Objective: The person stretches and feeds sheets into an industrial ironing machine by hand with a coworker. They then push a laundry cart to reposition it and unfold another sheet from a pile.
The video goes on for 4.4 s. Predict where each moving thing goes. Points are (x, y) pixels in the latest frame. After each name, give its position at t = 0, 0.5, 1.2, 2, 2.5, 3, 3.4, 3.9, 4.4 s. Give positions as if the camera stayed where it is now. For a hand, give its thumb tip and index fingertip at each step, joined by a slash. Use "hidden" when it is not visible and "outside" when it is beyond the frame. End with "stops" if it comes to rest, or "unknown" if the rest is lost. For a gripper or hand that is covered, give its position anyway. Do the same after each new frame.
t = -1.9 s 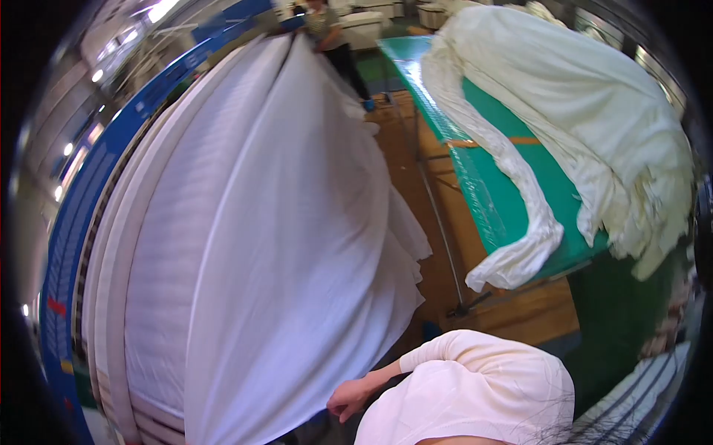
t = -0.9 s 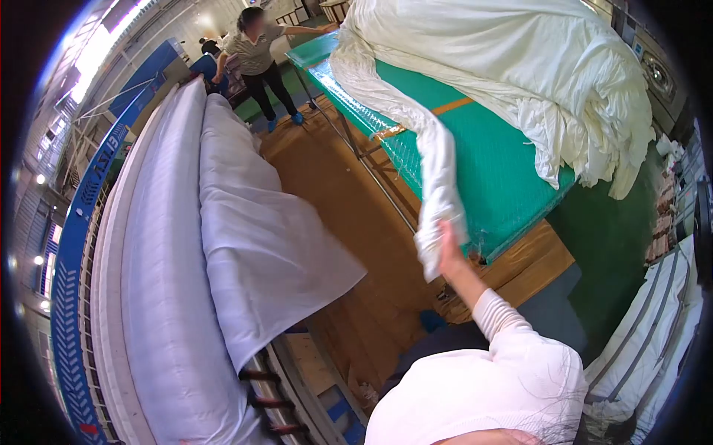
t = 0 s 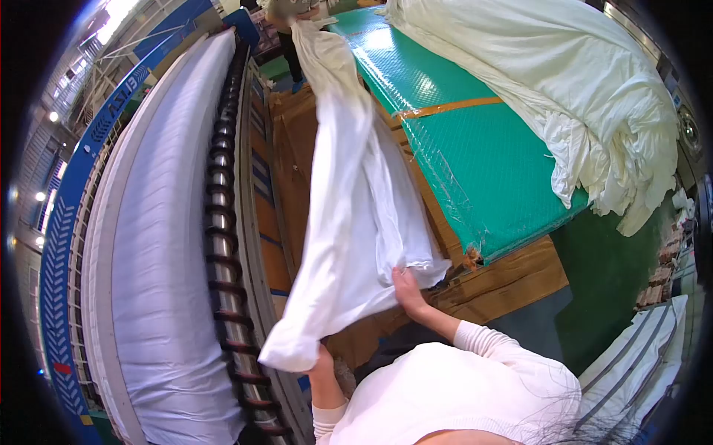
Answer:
white striped bed sheet: (165, 239) (165, 239) (165, 239) (134, 384) (123, 302) stops
white bed sheet: (356, 200) (276, 249) (317, 204) (320, 205) (326, 195) (308, 184) (324, 183) (342, 209) (367, 212)
left hand: (306, 330)/(288, 327) (245, 364)/(244, 356) (348, 326)/(341, 308) outside (222, 426)/(219, 427) (323, 299)/(319, 289) (305, 312)/(329, 274) (302, 321)/(301, 309) (326, 327)/(332, 321)
right hand: (393, 270)/(390, 276) (362, 324)/(371, 317) (381, 254)/(367, 253) (386, 265)/(395, 271) (369, 257)/(358, 263) (333, 264)/(332, 271) (353, 302)/(349, 280) (442, 252)/(432, 236) (456, 257)/(452, 234)

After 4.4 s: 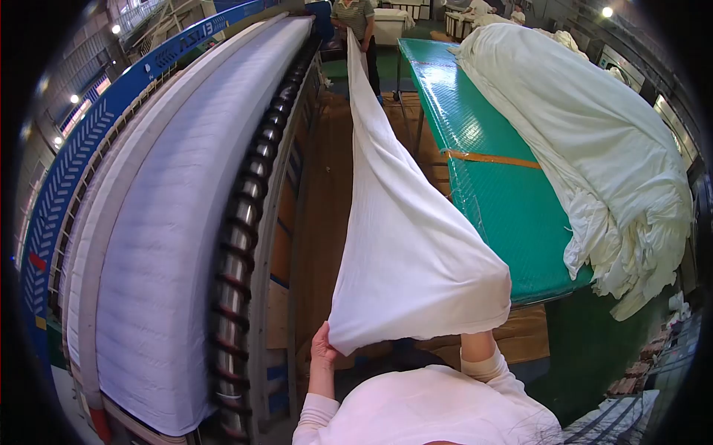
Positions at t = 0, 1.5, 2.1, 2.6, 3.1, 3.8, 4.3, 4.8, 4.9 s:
white bed sheet: (401, 228) (362, 202) (379, 201) (341, 214) (336, 215) (301, 231) (311, 183) (319, 146) (397, 79)
left hand: (327, 323)/(333, 319) (335, 295)/(341, 297) (372, 303)/(373, 303) (298, 332)/(299, 334) (277, 327)/(279, 333) (174, 337)/(177, 343) unknown
right hand: (487, 282)/(487, 263) (426, 322)/(429, 316) (389, 341)/(391, 325) (382, 347)/(381, 341) (374, 349)/(371, 343) (327, 366)/(329, 356) unknown

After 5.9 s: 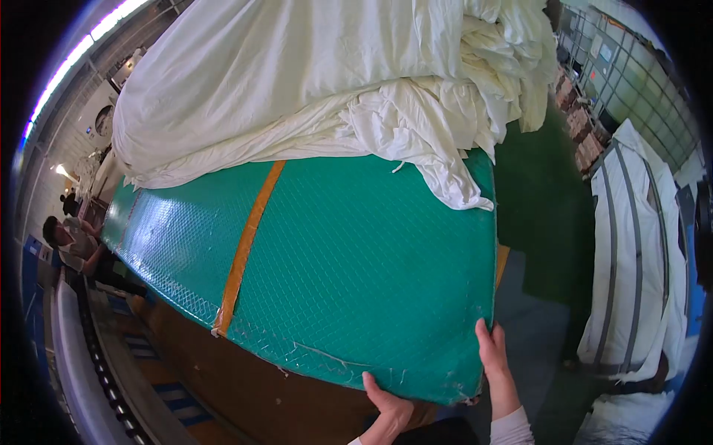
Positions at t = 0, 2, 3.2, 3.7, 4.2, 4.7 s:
green-topped laundry cart piled with sheets: (312, 167) (179, 435) (141, 421) (134, 415) (133, 405) (140, 404)
left hand: (364, 376)/(377, 361) outside outside outside stops
right hand: (482, 320)/(476, 317) outside outside outside outside outside

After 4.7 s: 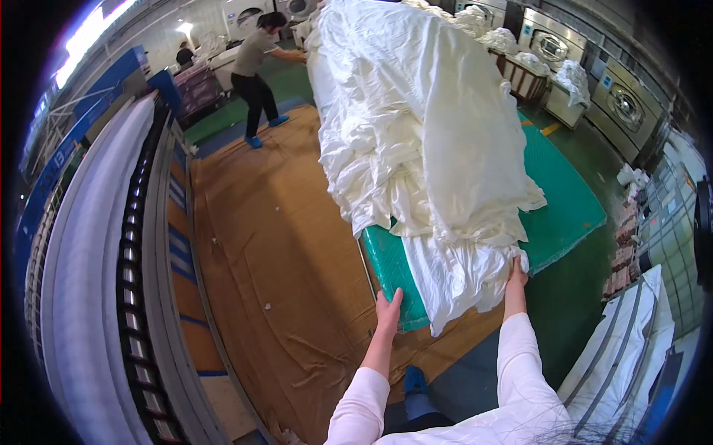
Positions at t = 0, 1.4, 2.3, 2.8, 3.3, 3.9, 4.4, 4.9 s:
green-topped laundry cart piled with sheets: (446, 167) (365, 114) (362, 69) (361, 50) (366, 46) (375, 44) (444, 32) (500, 117)
left hand: (399, 290)/(392, 289) (303, 220)/(302, 226) (317, 74)/(316, 82) (327, 62)/(328, 66) (329, 63)/(330, 66) (334, 61)/(334, 66) (381, 22)/(385, 27) (423, 17)/(427, 25)
right hand: (514, 254)/(513, 266) (406, 186)/(415, 178) (366, 131)/(371, 145) (359, 81)/(364, 93) (379, 78)/(380, 90) (394, 83)/(395, 91) (403, 63)/(408, 69) (402, 57)/(406, 64)

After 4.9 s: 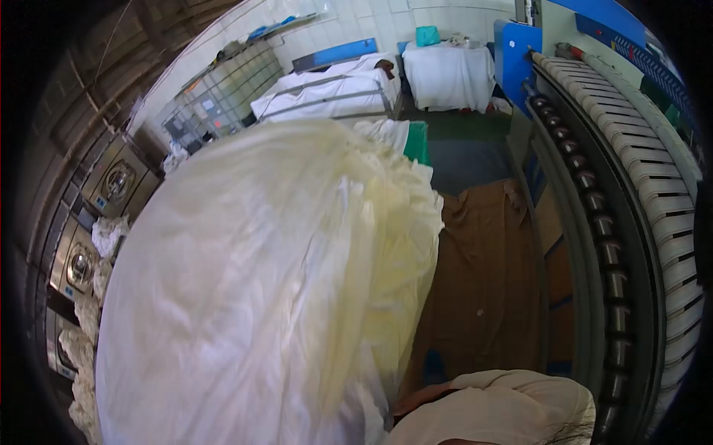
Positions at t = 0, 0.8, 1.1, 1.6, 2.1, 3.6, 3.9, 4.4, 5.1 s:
green-topped laundry cart piled with sheets: (273, 289) (273, 289) (273, 289) (308, 231) (291, 257) (290, 246) stops
smooth white sheet: (287, 153) (287, 153) (287, 153) (287, 153) (287, 153) (265, 83) (173, 173) (283, 87) (283, 87)
wrinkled off-white sheet: hidden (307, 188) (307, 188) (307, 188) (307, 188) (307, 188) (307, 188) (278, 177) (297, 144)
left hand: (361, 400)/(369, 384) (394, 273)/(396, 279) (385, 260)/(387, 271) (421, 257)/(424, 266) (430, 256)/(434, 267) (395, 153)/(389, 151) (429, 172)/(425, 173) (411, 168)/(407, 167) (423, 112)/(421, 127)
right hand: (392, 413)/(382, 408) (478, 196)/(476, 202) (438, 115)/(435, 122) (418, 122)/(420, 129) (387, 129)/(391, 135) (296, 63)/(292, 69) (264, 112)/(265, 111) (285, 109)/(282, 110) (387, 76)/(380, 75)

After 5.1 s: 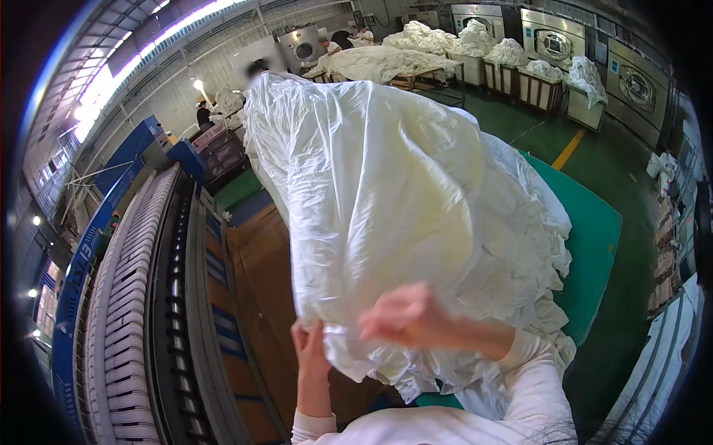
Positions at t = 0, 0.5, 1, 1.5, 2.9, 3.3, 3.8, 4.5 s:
wrinkled off-white sheet: (373, 195) (347, 198) (319, 198) (309, 214) (309, 223) (314, 229) (325, 203) (327, 208)
left hand: (307, 324)/(305, 310) (271, 331)/(278, 322) (289, 355)/(221, 334) (171, 305)/(177, 287) (290, 360)/(297, 357) (278, 373)/(281, 365) outside outside
right hand: (373, 334)/(373, 316) (436, 228)/(442, 178) (264, 288)/(268, 280) (358, 237)/(361, 225) (372, 257)/(376, 243) (375, 250)/(379, 245) (386, 257)/(396, 250) (385, 259)/(393, 253)

